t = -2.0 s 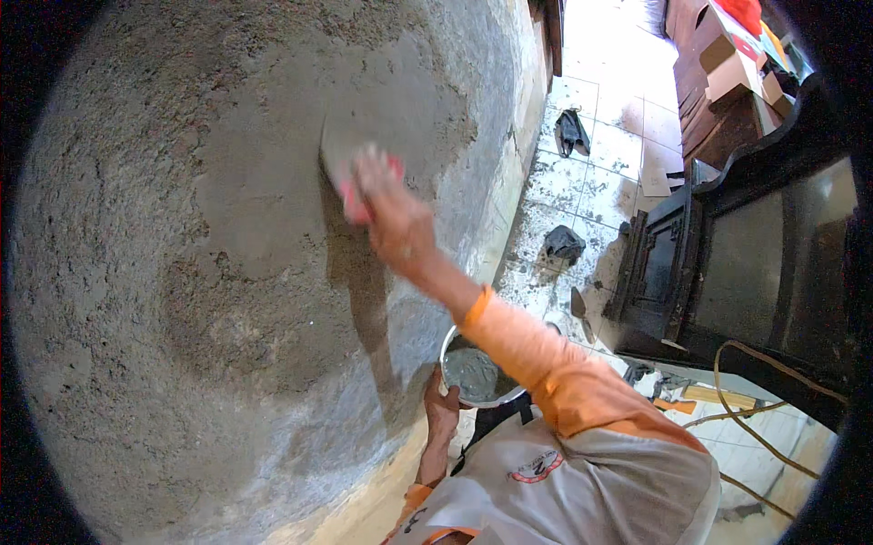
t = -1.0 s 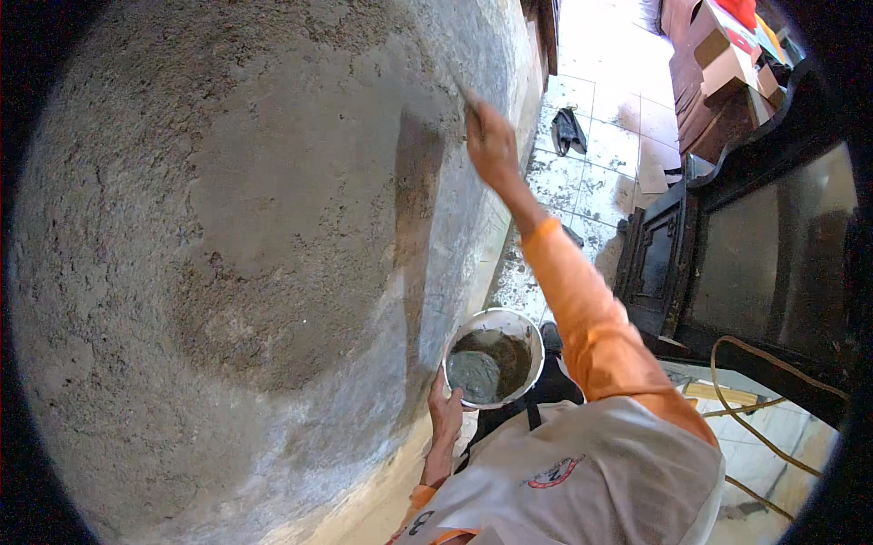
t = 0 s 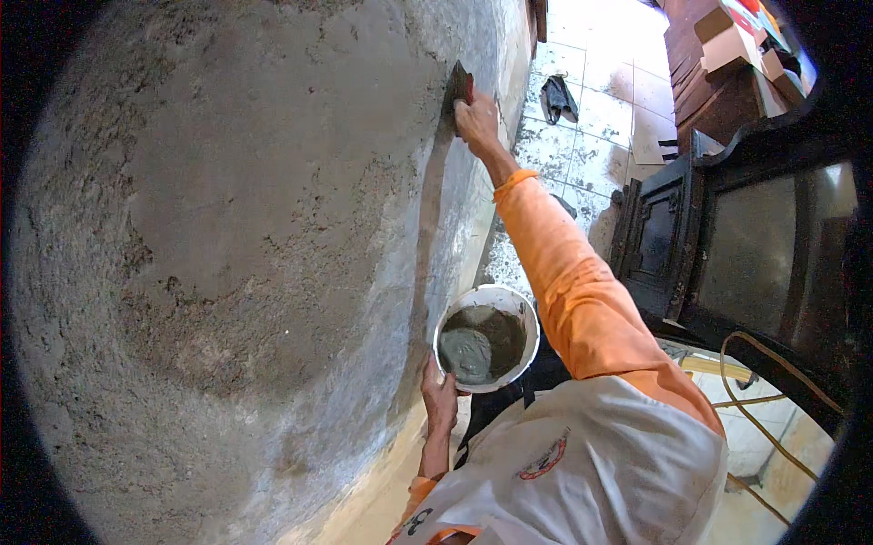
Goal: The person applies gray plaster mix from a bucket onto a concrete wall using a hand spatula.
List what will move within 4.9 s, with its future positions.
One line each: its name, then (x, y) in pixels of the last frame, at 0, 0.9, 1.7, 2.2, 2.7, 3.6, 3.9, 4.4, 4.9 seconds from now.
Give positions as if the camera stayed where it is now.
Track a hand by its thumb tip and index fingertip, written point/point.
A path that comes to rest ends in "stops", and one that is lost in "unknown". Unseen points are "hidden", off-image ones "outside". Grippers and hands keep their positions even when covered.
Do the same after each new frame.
white plaster bucket: (487, 339) (481, 334) (486, 342) (489, 344) (499, 348) (491, 352) (508, 362) (532, 339) (505, 311)
red-handled plastering spatula: (462, 86) (426, 40) (349, 105) (323, 21) (309, 91) (491, 300) (496, 372) (515, 351) (519, 299)
left hand: (452, 377)/(437, 352) (446, 372)/(432, 345) (457, 375)/(440, 350) (459, 383)/(440, 358) (473, 380)/(453, 362) (460, 388)/(442, 362) (465, 385)/(452, 354) (484, 356)/(477, 326) (464, 341)/(448, 310)
right hand: (461, 103)/(459, 93) (428, 74)/(429, 58) (365, 151)/(357, 111) (348, 80)/(337, 29) (364, 145)/(332, 95) (510, 310)/(497, 292) (491, 356)/(488, 344) (499, 348)/(502, 343) (532, 296)/(522, 290)

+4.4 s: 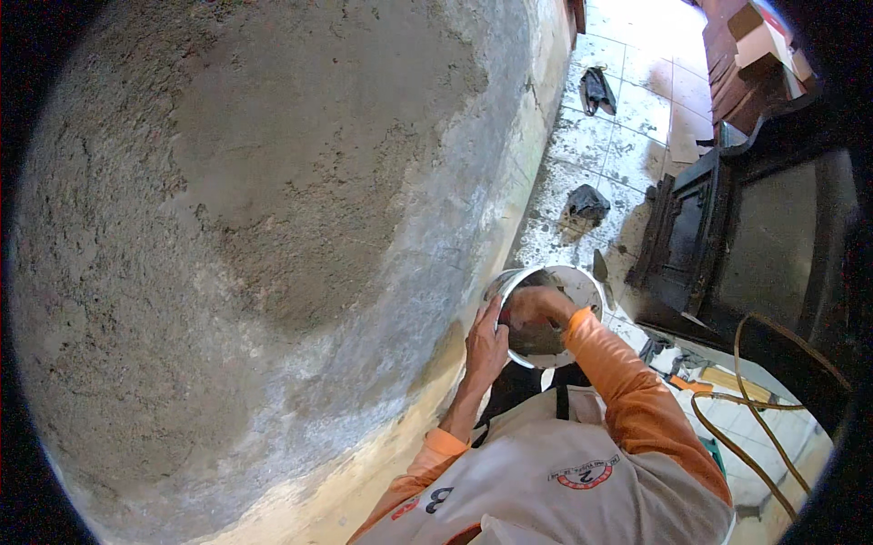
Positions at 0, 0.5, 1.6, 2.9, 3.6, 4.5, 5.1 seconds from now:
white plaster bucket: (548, 316) (524, 285) (491, 324) (500, 319) (494, 319) (504, 315) (506, 320)
red-handled plastering spatula: (535, 331) (539, 274) (445, 81) (452, 77) (439, 119) (454, 55) (460, 60)
left hand: (500, 328)/(496, 298) (481, 310)/(469, 279) (452, 352)/(440, 328) (462, 350)/(450, 322) (461, 348)/(446, 320) (465, 349)/(454, 323) (469, 354)/(456, 329)
right hand: (518, 326)/(522, 321) (551, 272)/(543, 266) (438, 115)/(439, 96) (462, 112)/(457, 86) (459, 152)/(454, 122) (462, 100)/(462, 74) (457, 95)/(458, 74)

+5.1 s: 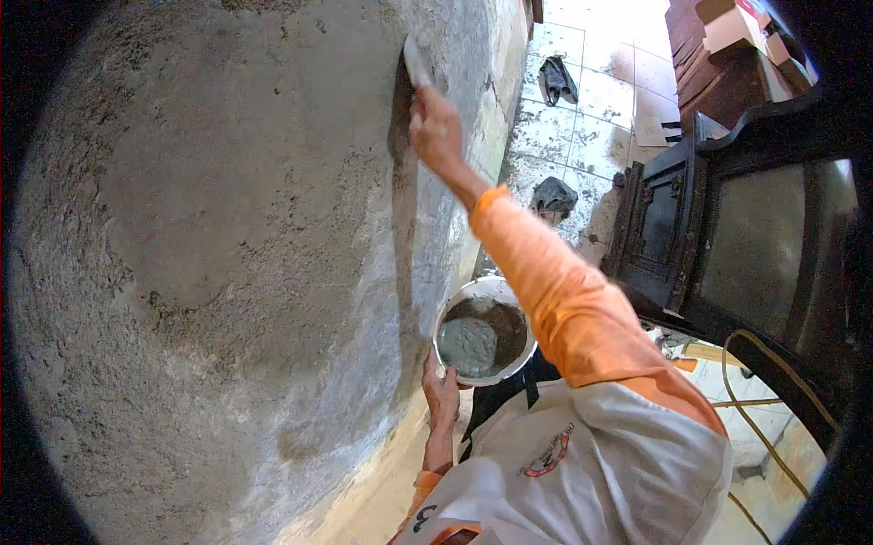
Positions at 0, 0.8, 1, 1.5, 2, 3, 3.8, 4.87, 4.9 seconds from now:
white plaster bucket: (484, 332) (479, 332) (477, 335) (475, 334) (493, 340) (493, 322) (464, 326) (461, 361) (461, 361)
red-handled plastering spatula: (416, 67) (408, 130) (382, 204) (384, 135) (480, 348) (497, 311) (431, 204) (427, 195) (425, 183)
left hand: (451, 371)/(435, 347) (451, 368)/(433, 344) (446, 368)/(430, 345) (448, 368)/(431, 342) (450, 367)/(436, 337) (455, 353)/(437, 320) (427, 365)/(410, 337) (422, 391)/(410, 367) (423, 390)/(411, 366)
right hand: (414, 106)/(414, 82) (417, 156)/(415, 132) (410, 240)/(400, 206) (395, 176)/(390, 149) (474, 333)/(470, 325) (498, 306)/(496, 298) (434, 202)/(431, 192) (416, 201)/(416, 189) (418, 185)/(419, 175)

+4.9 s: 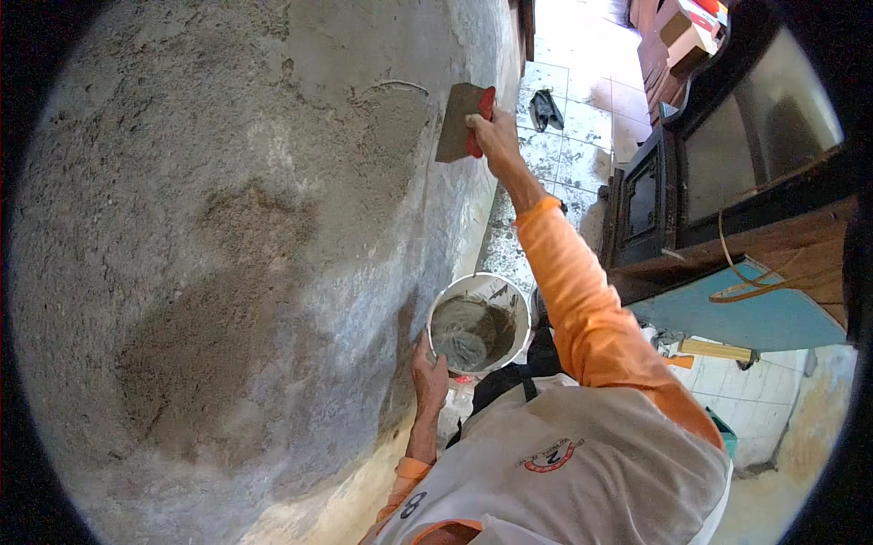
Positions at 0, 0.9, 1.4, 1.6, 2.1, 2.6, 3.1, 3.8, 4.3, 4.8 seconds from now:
white plaster bucket: (479, 324) (476, 330) (476, 341) (474, 341) (473, 334) (482, 331) (478, 343) (471, 344) (480, 341) (489, 326)
red-handled plastering spatula: (465, 121) (379, 109) (470, 136) (443, 129) (395, 188) (454, 99) (391, 196) (373, 202) (362, 190) (366, 59)
left hand: (440, 357)/(426, 333) (443, 358)/(431, 332) (442, 370)/(428, 343) (445, 373)/(431, 349) (446, 356)/(432, 327) (447, 366)/(433, 344) (448, 369)/(436, 340) (437, 364)/(424, 336) (452, 363)/(437, 337) (462, 359)/(441, 337)
right hand: (461, 119)/(459, 119) (388, 106)/(384, 101) (478, 128)/(477, 124) (447, 121)/(445, 117) (408, 205)/(409, 188) (456, 115)/(454, 109) (412, 231)/(406, 198) (411, 220)/(397, 186) (391, 217)/(374, 180) (382, 104)/(374, 63)

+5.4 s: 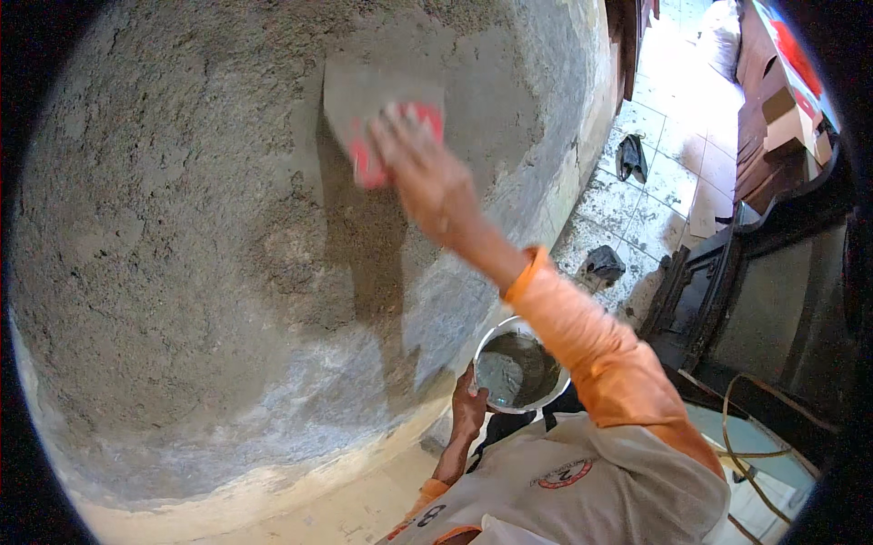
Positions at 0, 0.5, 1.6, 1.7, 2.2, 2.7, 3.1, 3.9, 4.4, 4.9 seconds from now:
white plaster bucket: (520, 367) (525, 362) (519, 367) (525, 366) (519, 377) (507, 384) (484, 398) (486, 395) (491, 378) (482, 414)
red-handled plastering spatula: (382, 116) (420, 95) (521, 205) (565, 162) (538, 162) (501, 178) (432, 264) (413, 240) (426, 120) (482, 391)
left hand: (484, 392)/(471, 364) (486, 392)/(473, 364) (483, 396)/(472, 369) (485, 397)/(474, 369) (481, 402)/(471, 375) (468, 407)/(460, 380) (449, 414)/(444, 387) (453, 413)/(444, 389) (461, 409)/(446, 385) (447, 432)/(442, 407)
right hand: (405, 172)/(384, 128) (441, 155)/(422, 111) (526, 218)/(523, 195) (561, 178)/(560, 167) (543, 156)/(539, 160) (500, 186)/(499, 184) (453, 286)/(455, 261) (443, 255)/(442, 223) (431, 162)/(430, 122) (491, 396)/(486, 376)

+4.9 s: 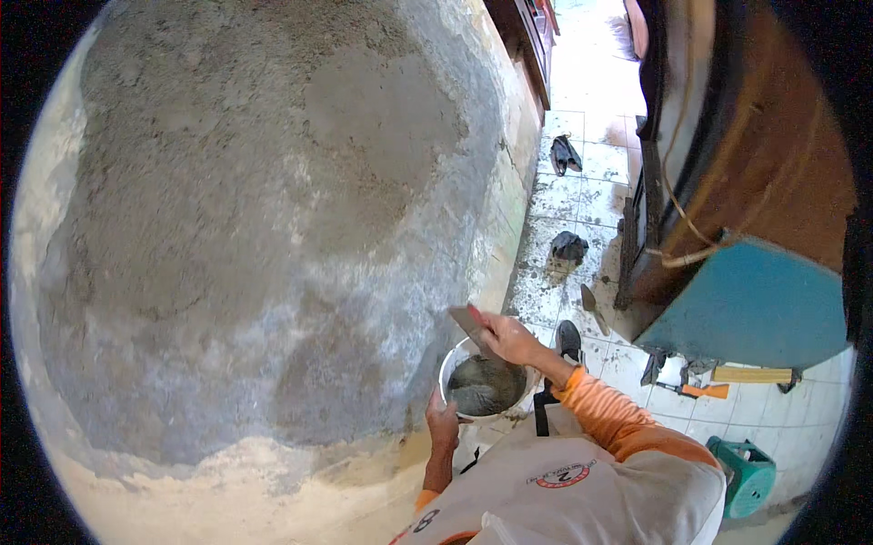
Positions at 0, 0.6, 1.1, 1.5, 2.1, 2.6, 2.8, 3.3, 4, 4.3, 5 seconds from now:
white plaster bucket: (486, 379) (491, 408) (526, 383) (536, 331) (496, 260) (486, 291) (480, 314) (469, 323) (473, 325) (476, 327) (468, 330)
red-handled plastering spatula: (471, 326) (465, 415) (506, 369) (533, 341) (503, 255) (473, 173) (452, 169) (409, 121) (456, 152) (425, 130) (480, 133)
left hand: (456, 406)/(445, 383) (450, 431)/(440, 409) (479, 401)/(472, 372) (495, 348)/(492, 320) (468, 292)/(453, 272) (453, 321)/(443, 303) (448, 339)/(440, 320) (439, 351)/(429, 329) (442, 355)/(431, 339) (448, 359)/(435, 344) (440, 362)/(426, 342)
right hand: (481, 327)/(471, 311) (468, 418)/(467, 413) (508, 386)/(507, 379) (523, 332)/(516, 329) (508, 236)/(502, 238) (477, 165)/(478, 164) (456, 157)/(456, 155) (401, 113)/(408, 114) (459, 143)/(457, 146) (423, 118)/(424, 120) (491, 117)/(488, 119)

